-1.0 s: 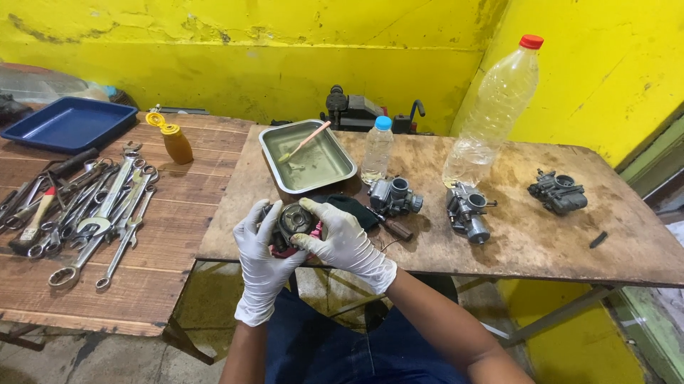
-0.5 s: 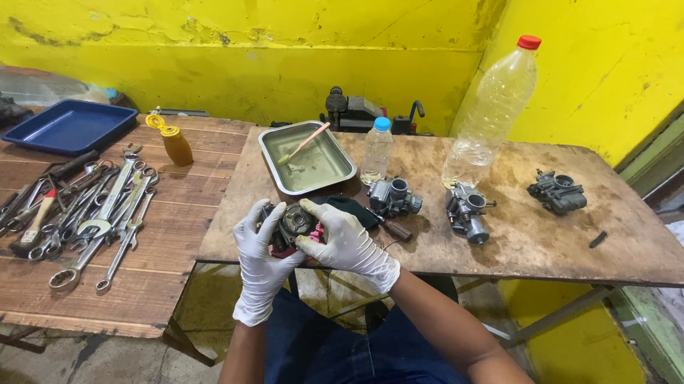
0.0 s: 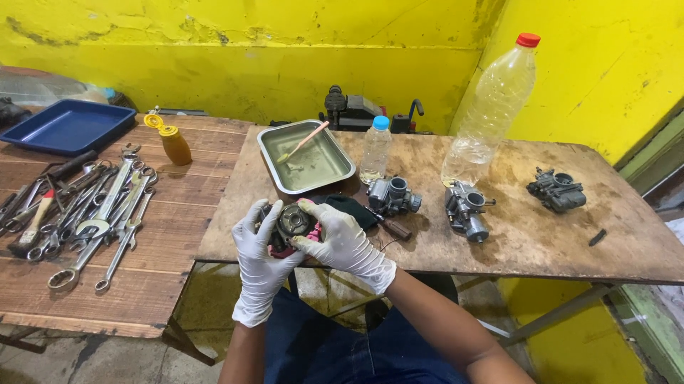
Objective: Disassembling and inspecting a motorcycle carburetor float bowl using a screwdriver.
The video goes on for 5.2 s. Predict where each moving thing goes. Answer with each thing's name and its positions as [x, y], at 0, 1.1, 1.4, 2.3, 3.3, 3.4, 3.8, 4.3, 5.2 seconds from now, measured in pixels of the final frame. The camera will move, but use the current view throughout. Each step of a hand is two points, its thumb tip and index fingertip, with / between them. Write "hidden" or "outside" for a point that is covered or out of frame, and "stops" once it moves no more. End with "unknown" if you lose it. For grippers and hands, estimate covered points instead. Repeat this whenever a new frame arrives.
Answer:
grey metal carburetor with round float bowl: [291, 225] [286, 225] [275, 225] [274, 225] [275, 227] [274, 227] [274, 222] [281, 208] [289, 201]
left hand: [312, 245]/[279, 202] [298, 249]/[283, 207] [295, 248]/[271, 206] [294, 248]/[265, 206] [295, 250]/[268, 207] [295, 250]/[268, 207] [295, 246]/[268, 204] [295, 239]/[281, 187] [290, 231]/[295, 181]
right hand: [294, 240]/[297, 200] [289, 237]/[293, 200] [333, 202]/[326, 182] [335, 222]/[334, 210] [328, 191]/[327, 186] [329, 192]/[327, 191] [334, 183]/[332, 183] [336, 182]/[332, 184] [350, 191]/[347, 190]

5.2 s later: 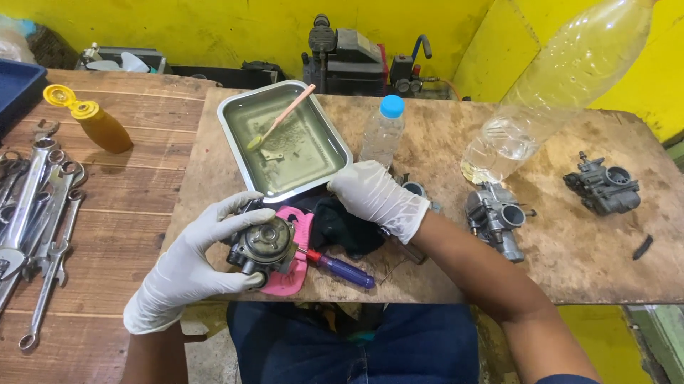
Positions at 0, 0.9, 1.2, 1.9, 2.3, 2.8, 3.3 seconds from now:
grey metal carburetor with round float bowl: [264, 244] [269, 253] [270, 255] [267, 257] [269, 258] stops
left hand: [268, 286]/[271, 214] [269, 294]/[279, 224] [268, 296]/[279, 226] [270, 297]/[277, 227] [274, 297]/[280, 226] [267, 290]/[287, 232] [269, 290]/[286, 232]
right hand: [343, 188]/[339, 186] [320, 227]/[317, 227] [313, 234]/[309, 229] [301, 243]/[297, 241] [314, 233]/[301, 228] [309, 248]/[287, 244] [311, 255]/[289, 245]

